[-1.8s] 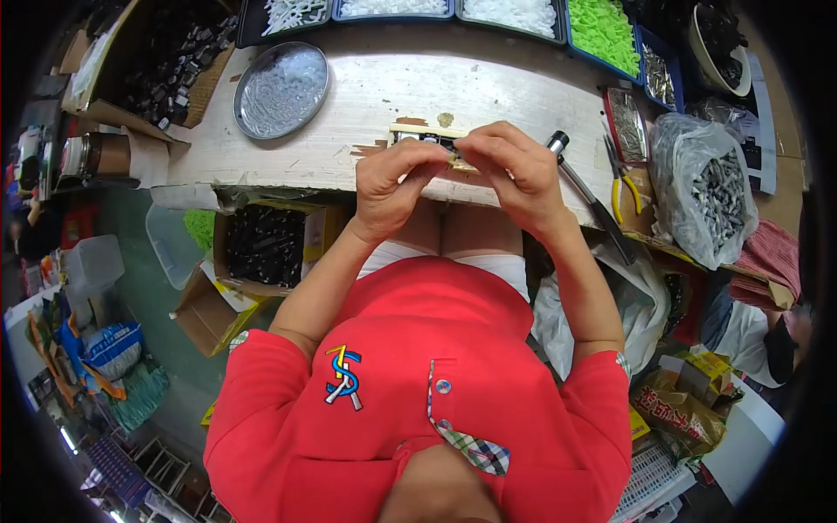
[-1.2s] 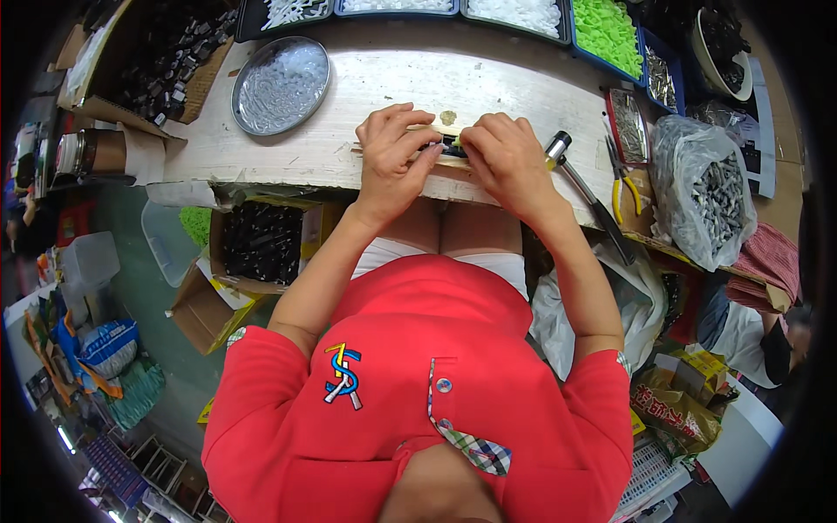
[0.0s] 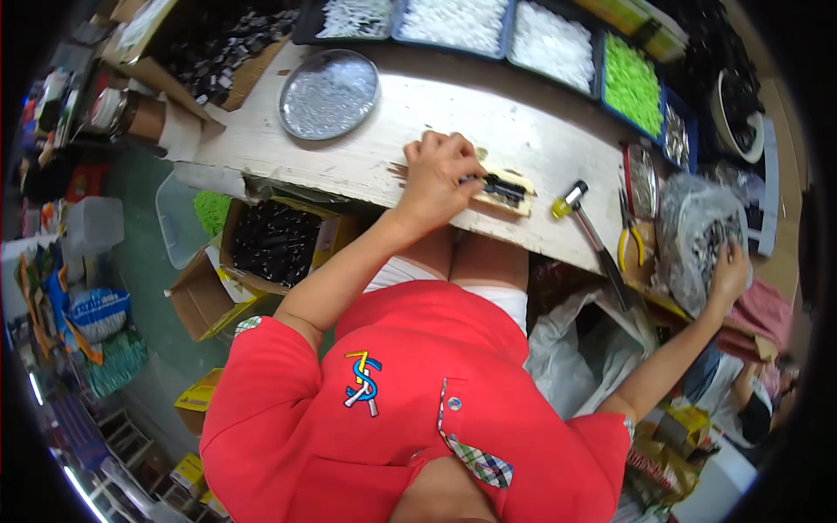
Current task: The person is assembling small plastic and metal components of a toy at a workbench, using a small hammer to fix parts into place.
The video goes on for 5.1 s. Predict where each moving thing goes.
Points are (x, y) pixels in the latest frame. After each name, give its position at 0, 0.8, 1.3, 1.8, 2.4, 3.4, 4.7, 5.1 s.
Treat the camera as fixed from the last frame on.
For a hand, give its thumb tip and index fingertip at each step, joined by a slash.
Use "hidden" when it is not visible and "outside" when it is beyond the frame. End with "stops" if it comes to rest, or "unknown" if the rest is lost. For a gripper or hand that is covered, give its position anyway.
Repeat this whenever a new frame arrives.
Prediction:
thin white plastic stick: hidden (347, 5) outside (319, 61) (339, 80) (484, 175) (489, 183) (495, 176)
small grey plunger part: hidden hidden (717, 253) (724, 260) (649, 216) (492, 177) (502, 188) (500, 181)
left hand: (477, 189)/(480, 178) (347, 8)/(338, 0) (342, 5)/outside (316, 61)/(315, 52) (338, 88)/(344, 78) (472, 157)/(477, 159) (468, 188)/(471, 180) (470, 183)/(468, 179)
right hand: (724, 246)/(732, 239) (717, 263)/(717, 258) (716, 256)/(719, 249) (721, 264)/(730, 253) (647, 223)/(659, 210) (508, 194)/(501, 183) (516, 197)/(513, 185) (521, 207)/(511, 195)

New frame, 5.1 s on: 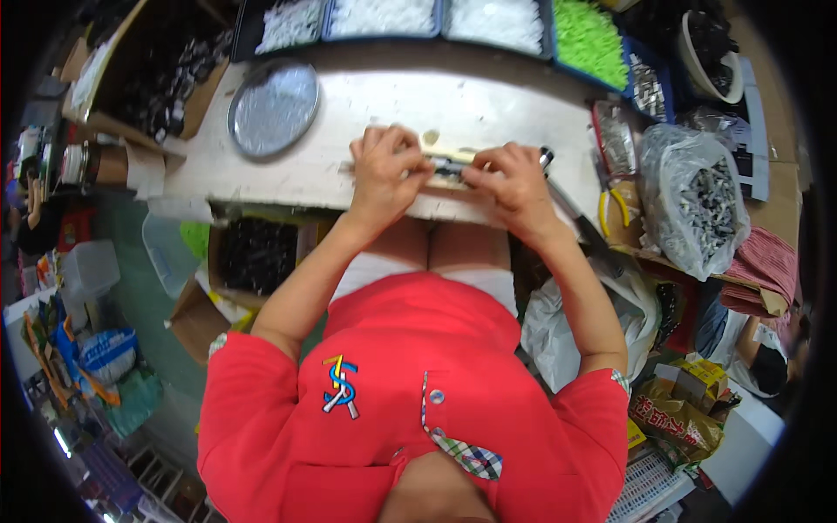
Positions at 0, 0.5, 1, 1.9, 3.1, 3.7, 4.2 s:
black plastic toy cover: hidden hidden outside (459, 116) (432, 172) (383, 171) (404, 168)
left hand: (426, 175)/(423, 170) (424, 188)/(425, 181) (421, 185)/(424, 180) (424, 180)/(419, 157) (393, 167)/(388, 145) (371, 169)/(375, 146) (394, 172)/(402, 146)
right hand: (483, 190)/(469, 179) outside outside (487, 135)/(483, 109) (477, 174)/(467, 146) (435, 176)/(418, 150) (441, 175)/(430, 148)

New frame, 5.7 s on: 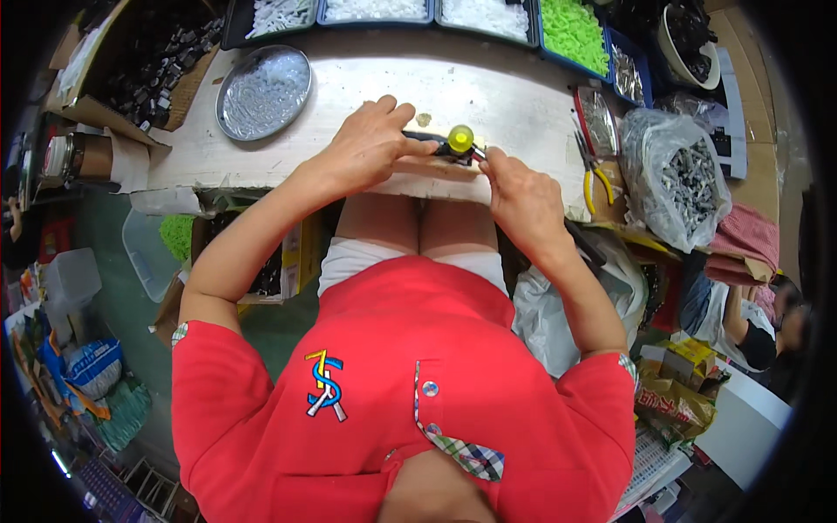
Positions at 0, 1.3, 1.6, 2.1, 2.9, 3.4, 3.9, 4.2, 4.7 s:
small hammer with yellow tip: (510, 183) (462, 139) (467, 163) (540, 161) (558, 179) stops
black toy body with gears: (432, 146) (432, 146) (432, 146) (430, 146) (459, 58) (447, 50) stops
black plastic toy cover: (432, 143) (432, 143) (432, 143) (429, 144) (459, 57) (447, 48) stops
black plastic toy housing: hidden hidden hidden hidden outside outside (445, 83) (459, 149) (414, 143)
small black and silver block: hidden hidden hidden hidden hidden hidden (186, 92) (188, 96) (378, 130)
left hand: (389, 148)/(433, 144) (426, 200)/(441, 172) (405, 221)/(414, 207) (392, 154)/(406, 127) (435, 69)/(429, 70) (202, 62)/(195, 54) (188, 91)/(188, 88) (184, 96)/(188, 92) (387, 127)/(383, 126)
right hand: (492, 170)/(497, 164) (422, 124)/(422, 116) (422, 158)/(415, 135) (517, 141)/(519, 127) outside outside (473, 106)/(443, 73) (412, 167)/(406, 128) (431, 130)/(420, 117)

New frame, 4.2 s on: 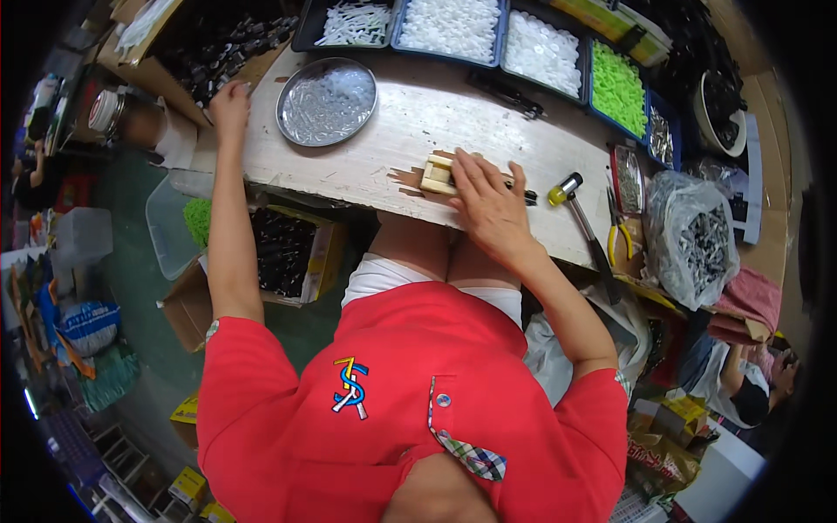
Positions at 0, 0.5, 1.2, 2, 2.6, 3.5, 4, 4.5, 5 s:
black plastic toy housing: (504, 191) (467, 180) (481, 187) stops
small black and silver block: (247, 86) (439, 163) (446, 173) stops
small white plastic gear: hidden hidden hidden (443, 19) (469, 76) hidden hidden hidden hidden
thin metal axle pin: hidden hidden hidden hidden (637, 170) (647, 178) (648, 178) (610, 157) (589, 155)
left hand: (242, 85)/(246, 82) (443, 161)/(438, 158) (443, 164)/(439, 161) (450, 21)/(447, 18) (464, 77)/(477, 67) (323, 231)/(326, 231) (337, 244)/(339, 249) (416, 12)/(415, 4) (430, 15)/(432, 6)
right hand: (458, 200)/(458, 164) (483, 171)/(475, 156) (544, 157)/(541, 148) (630, 181)/(629, 175) (638, 177)/(639, 170) (651, 180)/(649, 173) (650, 181)/(649, 172) (612, 164)/(609, 158) (591, 162)/(588, 156)

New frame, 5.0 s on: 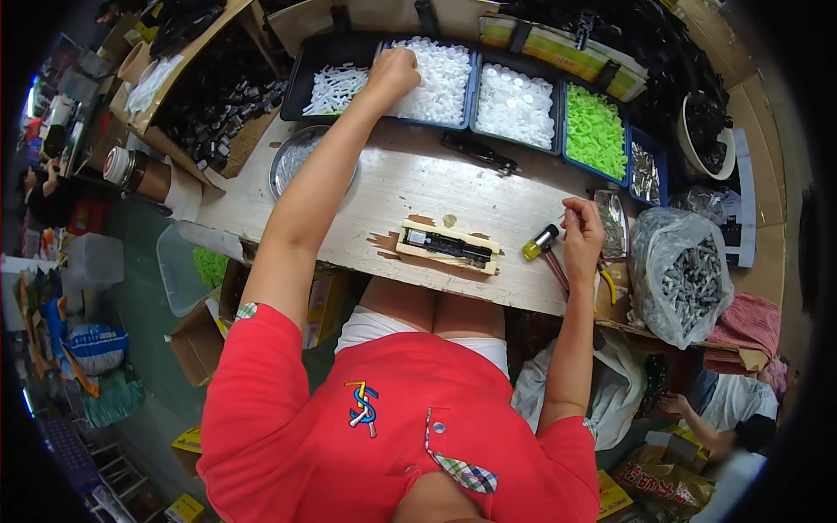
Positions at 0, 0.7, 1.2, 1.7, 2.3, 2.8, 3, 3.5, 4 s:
small white plastic gear: (415, 72) (462, 196) (459, 247) (444, 241) (446, 239) (434, 233) hidden hidden hidden
thin metal axle pin: (566, 205) (517, 223) (466, 240) (452, 242) (447, 238) hidden hidden hidden hidden
left hand: (410, 77)/(412, 66) (453, 194)/(464, 190) (452, 251)/(464, 241) (441, 244)/(449, 229) (429, 235)/(432, 218) (430, 235)/(431, 222) (430, 240)/(426, 228) (495, 120)/(497, 114) (501, 149)/(507, 143)
right hand: (568, 212)/(565, 206) (525, 218)/(523, 209) (473, 231)/(467, 225) (461, 236)/(459, 228) (453, 239)/(454, 235) (449, 240)/(444, 232) (545, 214)/(544, 207) (618, 221)/(617, 218) (604, 216)/(604, 210)

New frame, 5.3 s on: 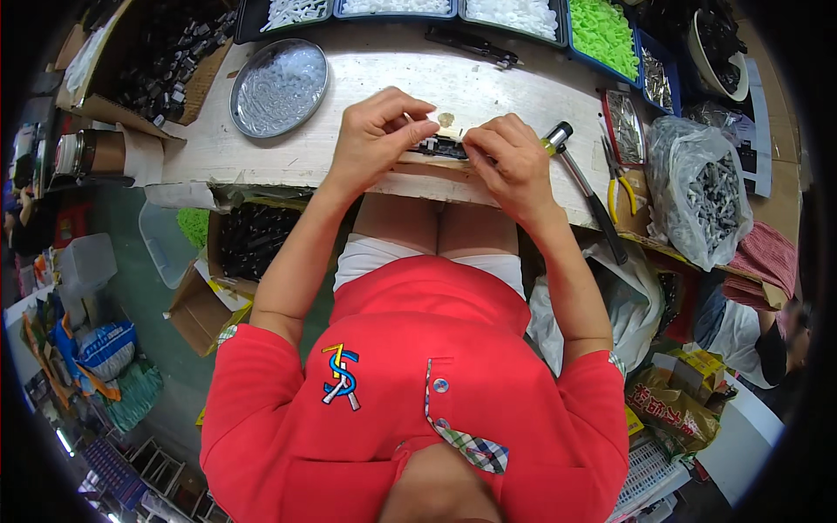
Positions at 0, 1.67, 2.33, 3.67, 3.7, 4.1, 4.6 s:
small green plastic gear: hidden (594, 18) (470, 141) (454, 141) (454, 141) (452, 145) (450, 149)
thin metal axle pin: hidden hidden (483, 137) (456, 137) (456, 137) hidden hidden
left hand: (433, 128)/(435, 116) (593, 17)/(591, 15) (462, 139)/(467, 131) (426, 141)/(427, 132) (427, 145)/(427, 135) (436, 154)/(437, 149) (442, 153)/(442, 139)
right hand: (470, 149)/(471, 142) (625, 129)/(621, 123) (508, 144)/(498, 130) (468, 146)/(469, 137) (467, 147)/(468, 139) (457, 155)/(456, 145) (506, 132)/(504, 124)

